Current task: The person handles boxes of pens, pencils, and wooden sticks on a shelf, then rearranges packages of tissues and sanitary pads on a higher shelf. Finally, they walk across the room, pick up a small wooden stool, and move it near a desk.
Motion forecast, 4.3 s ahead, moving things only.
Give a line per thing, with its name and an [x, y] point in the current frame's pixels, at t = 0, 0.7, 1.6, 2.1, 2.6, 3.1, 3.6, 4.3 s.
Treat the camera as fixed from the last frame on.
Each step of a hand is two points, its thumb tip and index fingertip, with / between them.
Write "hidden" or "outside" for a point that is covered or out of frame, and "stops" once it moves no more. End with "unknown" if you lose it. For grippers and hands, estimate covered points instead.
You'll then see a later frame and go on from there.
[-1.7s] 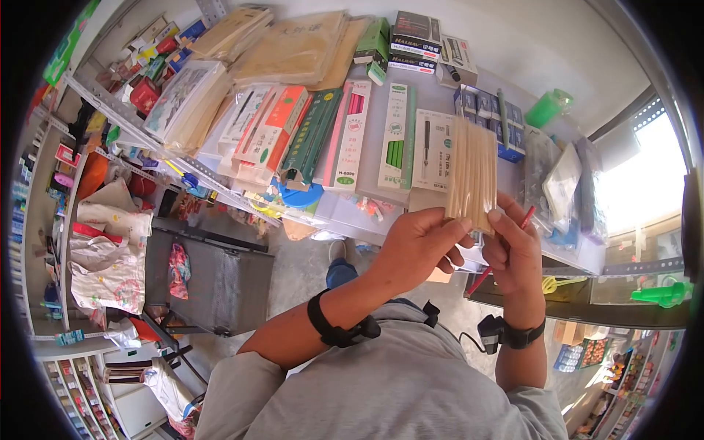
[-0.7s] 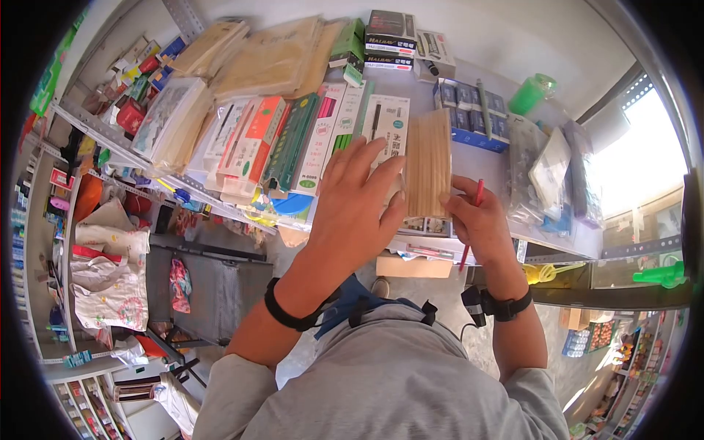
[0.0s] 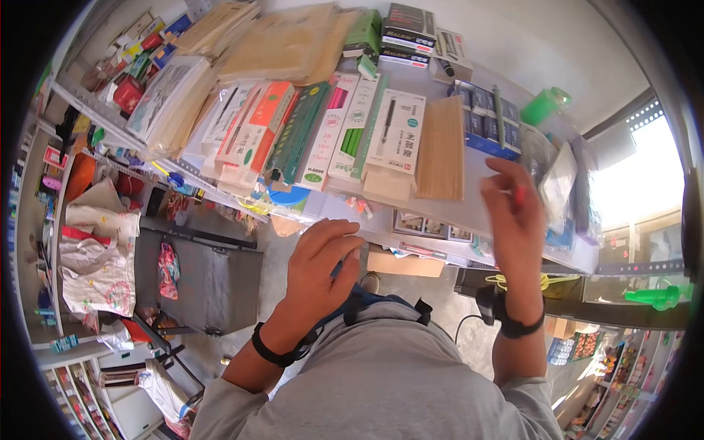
red pencil: [518, 198] [352, 117] [341, 122] stops
black stationery box: [409, 24] [409, 24] [409, 24] [409, 24] [401, 20] [428, 33] [421, 17] [403, 21]
left hand: [354, 253]/[360, 241] [351, 280]/[354, 269] [333, 288]/[335, 281] [346, 297]/[346, 289] [320, 300]/[320, 292] [245, 316]/[244, 309] [256, 306]/[255, 298] [255, 308]/[256, 300]
right hand: [492, 188]/[491, 167] [330, 82]/[341, 93] [403, 203]/[406, 196] [410, 258]/[414, 245] [357, 55]/[366, 35] [385, 18]/[393, 15] outside/[391, 1] [373, 21]/[383, 27]

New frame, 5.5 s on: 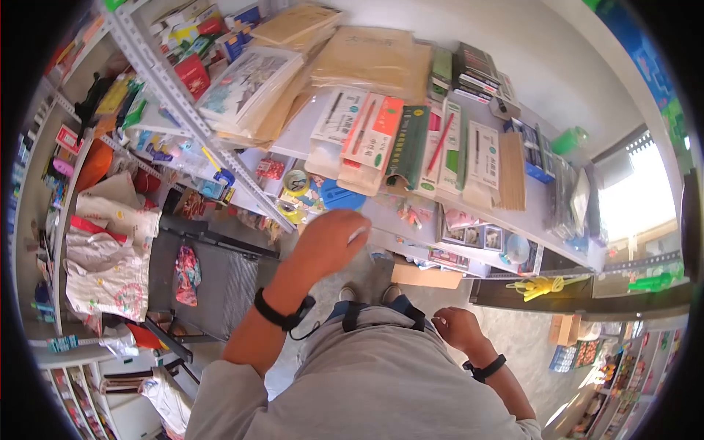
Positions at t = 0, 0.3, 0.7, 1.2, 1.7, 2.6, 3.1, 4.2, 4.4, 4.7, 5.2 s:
left hand: [365, 234]/[364, 226] [379, 203]/[378, 192] [336, 287]/[332, 280] [308, 318]/[313, 316] [415, 287]/[411, 278] unknown
right hand: [435, 321]/[437, 320] [439, 325]/[440, 325] [452, 332]/[452, 330] [454, 359]/[457, 354] [443, 387]/[448, 379] unknown

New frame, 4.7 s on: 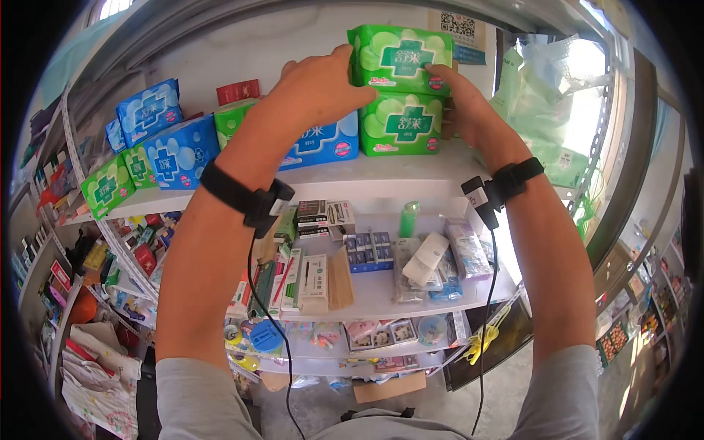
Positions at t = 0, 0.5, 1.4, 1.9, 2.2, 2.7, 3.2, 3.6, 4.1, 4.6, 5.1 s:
green sanitary pad pack: [401, 59] [433, 61] [457, 61] stops
green sanitary pad pack: [401, 122] [419, 133] [434, 133] stops
blue sanitary pad pack: hidden hidden [284, 121] [284, 121] [284, 121] [284, 121] [291, 121] [298, 118] [292, 40] [336, 62] [335, 62]
green sanitary pad pack: [232, 121] [232, 121] [243, 140] [248, 147] [243, 145] [233, 145] [233, 149] [232, 145] [231, 146] [210, 152] [215, 148]
left hand: [371, 95]/[342, 52] [416, 102]/[378, 64] [251, 100]/[246, 82] [262, 131]/[256, 107] [250, 139]/[252, 105] [229, 139]/[234, 109] [230, 134]/[234, 112] [229, 136]/[232, 114] [230, 137]/[233, 113] [195, 118]/[200, 88] [137, 188]/[136, 163]
right hand: [427, 67]/[422, 82] [463, 86]/[452, 89] [509, 141]/[510, 127] [405, 237]/[401, 216] [355, 189]/[351, 165] [271, 98]/[277, 65] [281, 126]/[273, 93] [280, 122]/[279, 85] [246, 43]/outside [263, 46]/[267, 11] [212, 139]/[232, 107]

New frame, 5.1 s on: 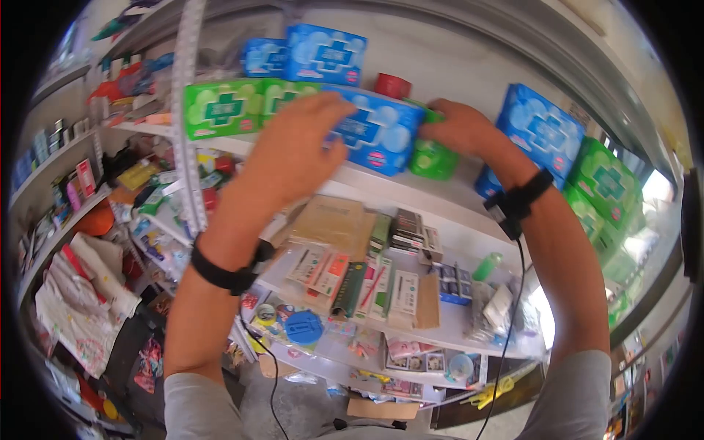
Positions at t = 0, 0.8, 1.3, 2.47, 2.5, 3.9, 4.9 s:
blue sanitary pad pack: [372, 130] [374, 128] [418, 139] [417, 141] [417, 141] [417, 141] [422, 147]
blue sanitary pad pack: [326, 55] [326, 55] [326, 55] [326, 55] [326, 55] [330, 57] [436, 81]
green sanitary pad pack: [436, 148] [452, 56] [567, 168] [595, 343] [594, 343] [570, 347] [557, 348]
left hand: [335, 137]/[349, 108] [337, 131]/[321, 97] [391, 140]/[373, 102] [506, 137]/[487, 97] [526, 150]/[501, 109] [326, 51]/[285, 29] [418, 119]/[382, 81]
right hand: [421, 134]/[432, 110] [492, 50]/[477, 31] [615, 205]/[605, 149] [613, 365]/[619, 337] [613, 366]/[618, 338] [585, 368]/[599, 337] [574, 371]/[591, 337]

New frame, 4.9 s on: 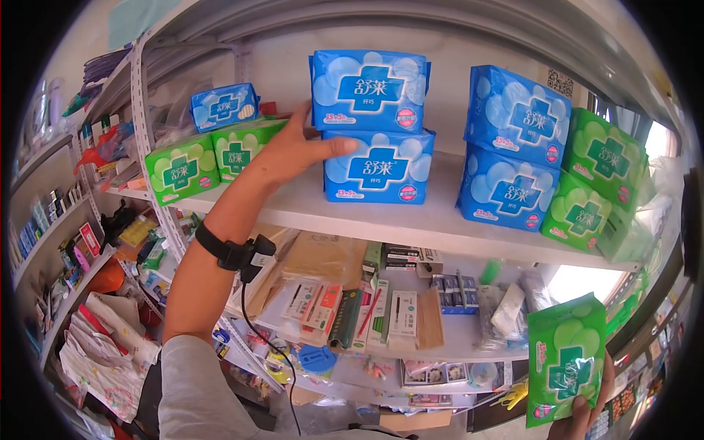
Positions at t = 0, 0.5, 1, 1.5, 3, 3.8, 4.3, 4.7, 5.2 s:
blue sanitary pad pack: [377, 167] [409, 173] stops
blue sanitary pad pack: [368, 91] [403, 94] [393, 90] [393, 90] [393, 90] [393, 90] [393, 90] [393, 90] hidden
green sanitary pad pack: [565, 363] [562, 351] [506, 337] [505, 343] [289, 92] [291, 92] [291, 92] [291, 92] hidden
green sanitary pad pack: [244, 151] [244, 151] [262, 155] [284, 161] [304, 162] stops
green sanitary pad pack: [181, 169] [181, 169] [181, 169] [181, 169] [181, 169] [187, 169] [221, 162] stops
left hand: [353, 142]/[320, 106] [357, 149]/[341, 127] [253, 147]/[252, 125] [282, 127]/[285, 123] [189, 130]/[176, 109] [166, 185]/[145, 156] [190, 152]/[176, 128] [207, 117]/[199, 90] [235, 333]/[243, 330]
right hand: [580, 395]/[603, 347] [585, 382]/[601, 331] [535, 393]/[569, 301] [521, 407]/[558, 321] [260, 69]/[256, 41] [181, 157]/[219, 131] [188, 205]/[187, 153] [260, 355]/[246, 324] outside

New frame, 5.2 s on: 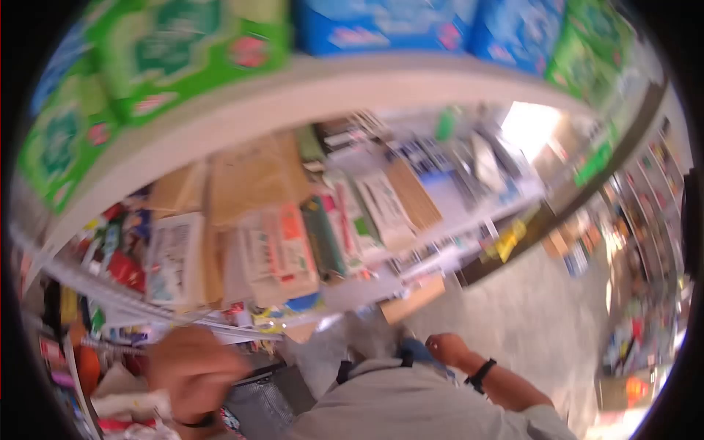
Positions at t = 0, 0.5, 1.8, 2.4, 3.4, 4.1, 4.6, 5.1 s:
left hand: [232, 376]/[237, 365] [312, 381]/[305, 387] [550, 345]/[547, 344] [523, 337]/[519, 335] [568, 368]/[564, 362] [594, 357]/[591, 354] [588, 357]/[586, 353] [586, 368]/[584, 365]
right hand: [429, 347]/[427, 343] [484, 383]/[484, 390] outside outside outside [565, 429]/[563, 428] [551, 409]/[549, 408] [519, 392]/[518, 389]

